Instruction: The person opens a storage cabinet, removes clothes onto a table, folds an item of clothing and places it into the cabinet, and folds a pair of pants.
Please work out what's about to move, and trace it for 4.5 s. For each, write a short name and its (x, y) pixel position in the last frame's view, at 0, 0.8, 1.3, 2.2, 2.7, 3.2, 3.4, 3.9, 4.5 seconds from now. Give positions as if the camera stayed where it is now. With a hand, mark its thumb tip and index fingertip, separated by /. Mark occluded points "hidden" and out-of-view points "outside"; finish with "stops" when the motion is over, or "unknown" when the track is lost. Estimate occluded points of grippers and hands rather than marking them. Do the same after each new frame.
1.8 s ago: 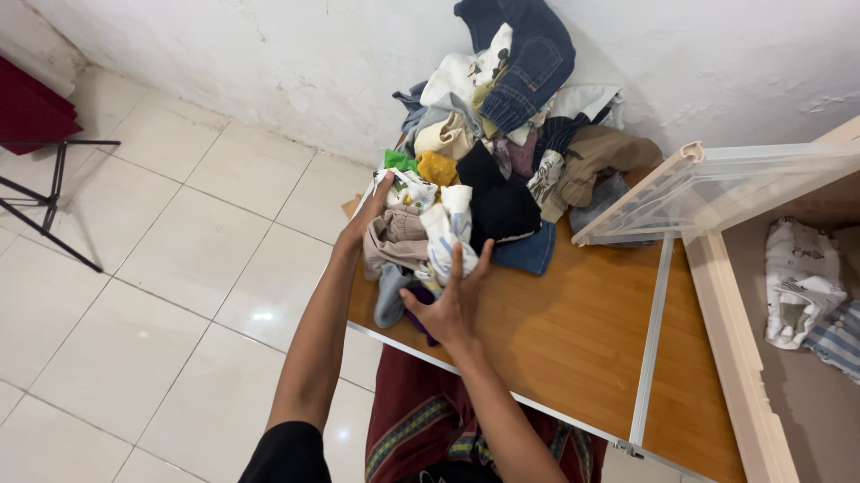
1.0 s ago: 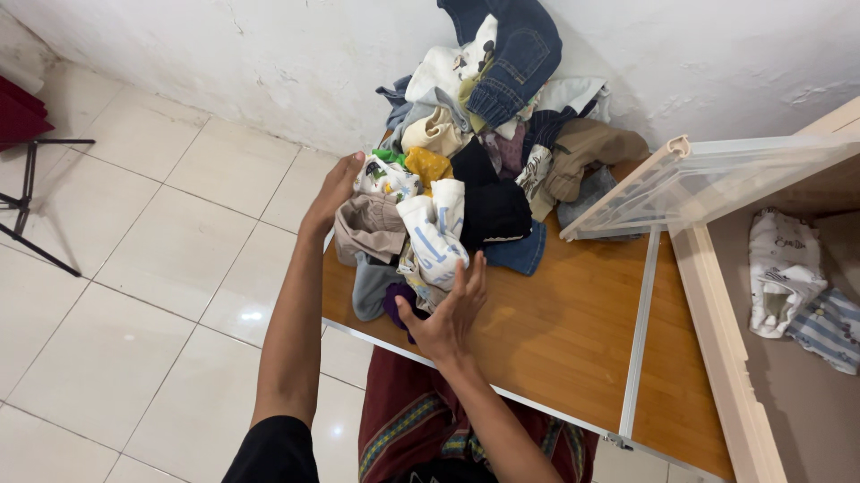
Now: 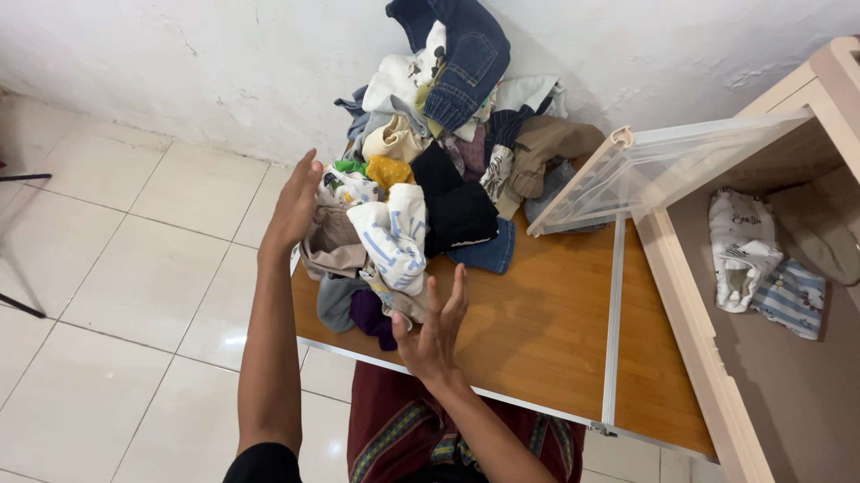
bundle of white printed, blue striped and beige clothes: (766, 255) (766, 255) (766, 255) (785, 253) (767, 244) (758, 262) (767, 259) (761, 288) (596, 298)
left hand: (314, 163)/(315, 153) (490, 276)/(492, 244) (638, 346)/(649, 332) (783, 315)/(815, 283) (783, 297)/(798, 287) (773, 301)/(784, 292) (794, 284)/(820, 257) (828, 260)/(829, 223) (620, 328)/(636, 290)
right hand: (395, 315)/(434, 276) (498, 319)/(552, 294) (642, 347)/(712, 344) outside (814, 237)/(836, 244) (800, 241)/(826, 238) (855, 235)/(850, 232) (812, 284)/(801, 273) (634, 317)/(650, 309)

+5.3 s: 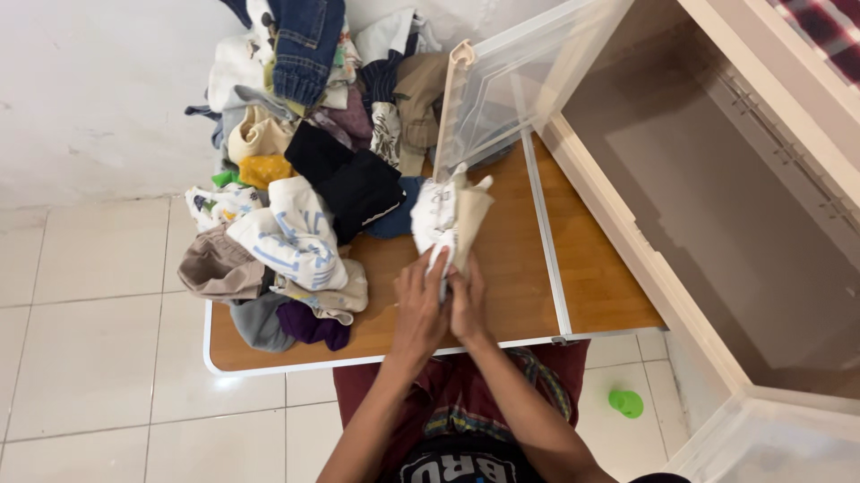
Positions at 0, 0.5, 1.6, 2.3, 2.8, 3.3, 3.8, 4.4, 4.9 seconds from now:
small black pants: (345, 181) (345, 181) (345, 181) (491, 232) (553, 265) (499, 248) (500, 271) (530, 271) (538, 266)
bundle of white printed, blue striped and beige clothes: (447, 228) (377, 257) (365, 283) (371, 283) (385, 282) (385, 282) (385, 282) (385, 282) (390, 270)
left hand: (450, 291)/(445, 250) (374, 293)/(348, 261) (386, 304)/(378, 275) (399, 310)/(392, 288) (496, 305)/(471, 278) (509, 313)/(521, 295) (535, 345)/(524, 321) (488, 268)/(481, 242) (450, 218)/(449, 204)
right hand: (453, 267)/(452, 243) (374, 284)/(374, 251) (383, 227)/(395, 176) (560, 232)/(577, 205) (586, 226)/(564, 221) (575, 195)/(564, 185) (568, 229)/(565, 210) (545, 253)/(558, 225) (548, 253)/(567, 227)

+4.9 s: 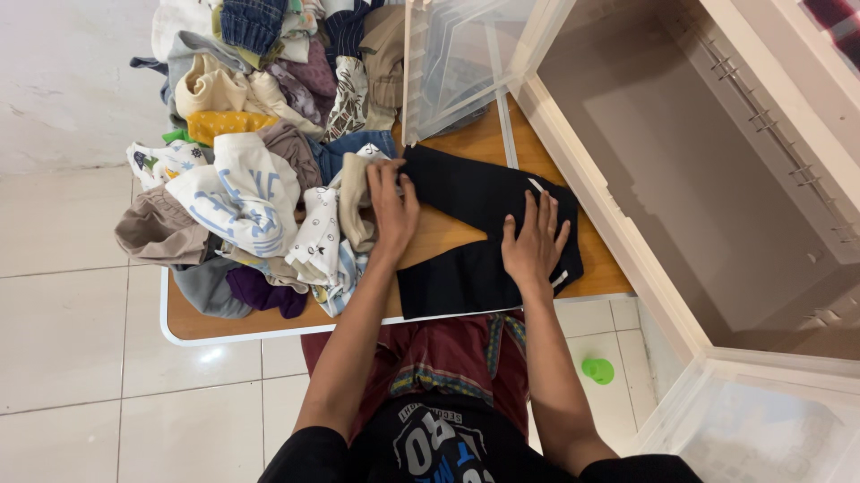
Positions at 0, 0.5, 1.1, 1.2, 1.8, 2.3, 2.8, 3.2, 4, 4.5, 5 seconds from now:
left hand: (407, 179)/(406, 163) (394, 181)/(383, 146) (489, 227)/(479, 189) (485, 225)/(475, 189) (475, 202)/(459, 177) (477, 206)/(463, 170) (485, 210)/(476, 180) (471, 217)/(453, 183) (462, 275)/(456, 234) (456, 276)/(451, 236) (469, 222)/(464, 187)
right hand: (508, 218)/(529, 192) (507, 218)/(531, 193) (497, 212)/(521, 186) (493, 210)/(512, 184) (491, 211)/(509, 185) (490, 207)/(500, 182) (492, 203)/(502, 184) (490, 218)/(504, 193) (488, 228)/(502, 205) (477, 250)/(498, 219) (481, 214)/(501, 192)

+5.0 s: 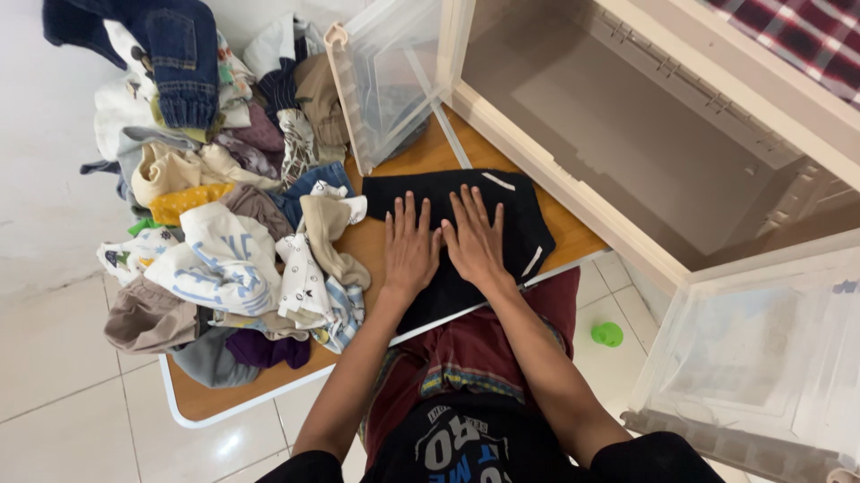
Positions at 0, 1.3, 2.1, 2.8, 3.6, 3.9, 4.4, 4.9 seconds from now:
small black pants: (464, 239) (464, 239) (477, 232) (477, 216) (481, 224) stops
left hand: (437, 230)/(422, 200) (416, 234)/(386, 212) (442, 329)/(452, 295) (437, 261)/(439, 251) (419, 203)/(407, 189) (409, 204)/(410, 188) (407, 200)/(409, 186) (409, 200)/(402, 188)
right hand: (445, 220)/(458, 193) (490, 220)/(506, 193) (556, 282)/(530, 245) (567, 238)/(562, 232) (563, 199)/(568, 206) (549, 202)/(559, 196) (543, 201)/(552, 200) (504, 199)/(510, 183)

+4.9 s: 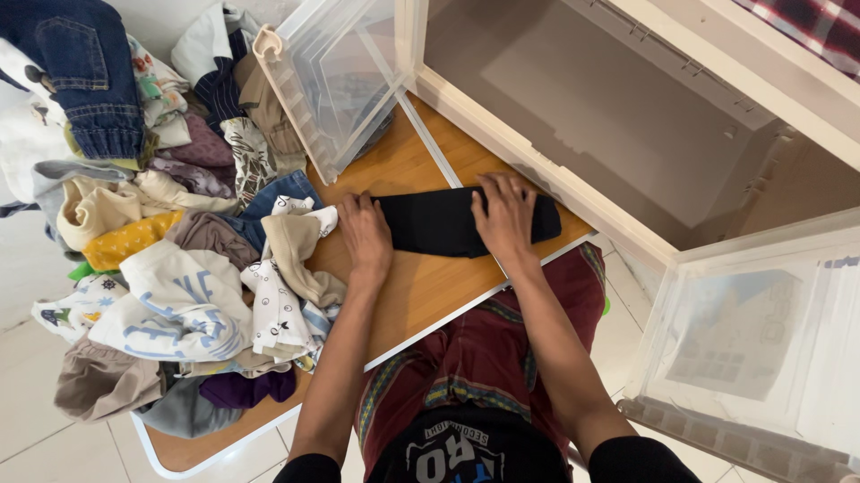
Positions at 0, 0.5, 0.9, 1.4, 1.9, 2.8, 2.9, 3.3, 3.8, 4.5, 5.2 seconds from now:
small black pants: (457, 221) (453, 240) (447, 246) (450, 238) (452, 240) stops
left hand: (376, 203)/(367, 191) (376, 275)/(374, 265) (392, 295)/(385, 298) (408, 254)/(406, 252) (408, 252)/(405, 247) (413, 273)/(406, 266) (410, 277)/(404, 274) (418, 281)/(410, 261) (446, 291)/(429, 257) (448, 297)/(430, 259) (448, 342)/(426, 285)
right hand: (477, 193)/(482, 176) (441, 210)/(443, 203) (423, 203)/(426, 198) (460, 170)/(455, 156) (459, 167)/(461, 164) (449, 170)/(454, 165) (449, 168)/(452, 164) (446, 183)/(446, 176) (419, 237)/(417, 203) (415, 205)/(421, 158) (420, 193)/(422, 156)

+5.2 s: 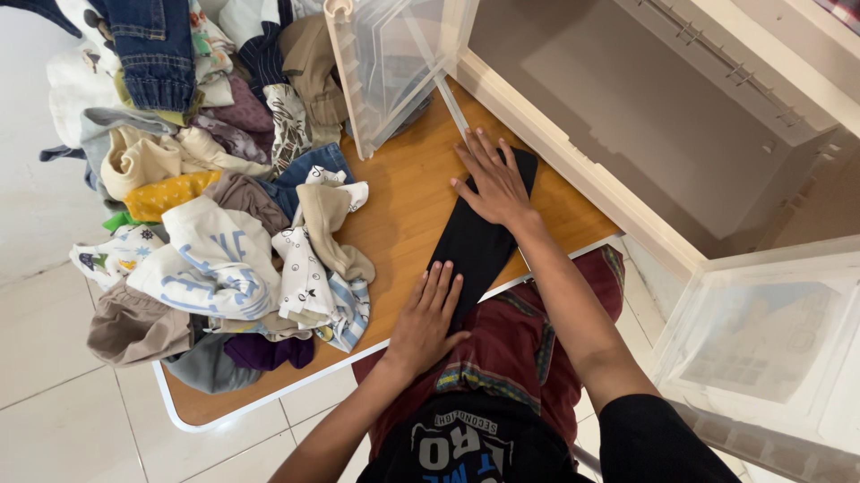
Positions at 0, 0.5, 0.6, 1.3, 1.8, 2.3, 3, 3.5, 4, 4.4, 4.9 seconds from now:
small black pants: (480, 239) (470, 239) (464, 239) (459, 211) (459, 212) (458, 212) (458, 208) (458, 208) (459, 207) (462, 214) (466, 214)
left hand: (470, 331)/(453, 273) (440, 334)/(454, 307) (450, 332)/(463, 308) (474, 246)/(457, 222) (458, 229)/(438, 204) (449, 236)/(437, 222) (466, 272)/(458, 230) (471, 277)/(453, 230) (456, 278)/(465, 261) (474, 264)/(473, 248) (474, 254)/(468, 231)
right hand: (453, 181)/(459, 145) (437, 187)/(437, 154) (427, 191)/(421, 158) (502, 225)/(481, 221) (482, 233)/(491, 228) (480, 234)/(488, 229) (473, 236)/(473, 211) (471, 237)/(475, 208) (474, 255)/(478, 219) (479, 272)/(485, 224) (492, 248)/(492, 230)

